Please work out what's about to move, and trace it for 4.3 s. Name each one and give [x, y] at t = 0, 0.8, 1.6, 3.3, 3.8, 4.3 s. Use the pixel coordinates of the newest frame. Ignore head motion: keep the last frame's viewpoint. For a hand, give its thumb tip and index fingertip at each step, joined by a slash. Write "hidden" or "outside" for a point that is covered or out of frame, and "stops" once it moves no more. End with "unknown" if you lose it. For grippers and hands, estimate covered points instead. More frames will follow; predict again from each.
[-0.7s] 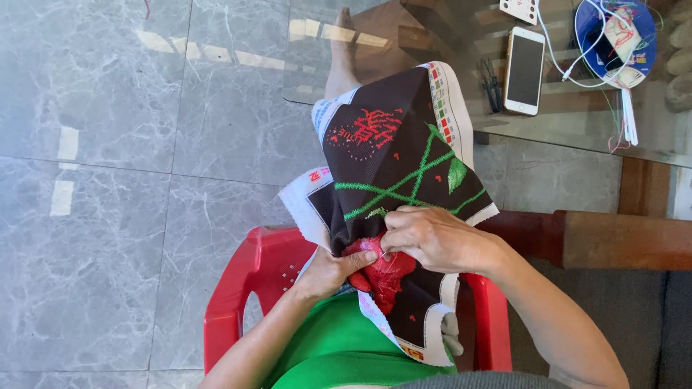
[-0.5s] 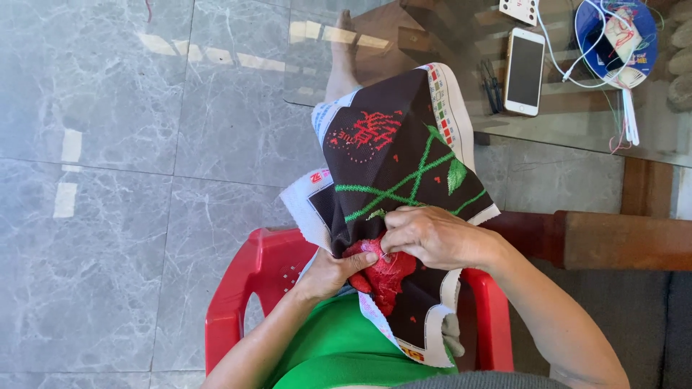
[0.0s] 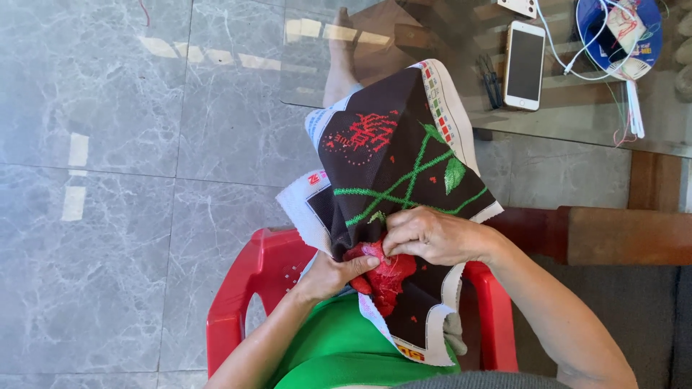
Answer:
left hand: [379, 247]/[377, 236] [380, 247]/[380, 236] [381, 248]/[380, 240] [369, 226]/[362, 210] [368, 241]/[362, 213] [367, 241]/[361, 212]

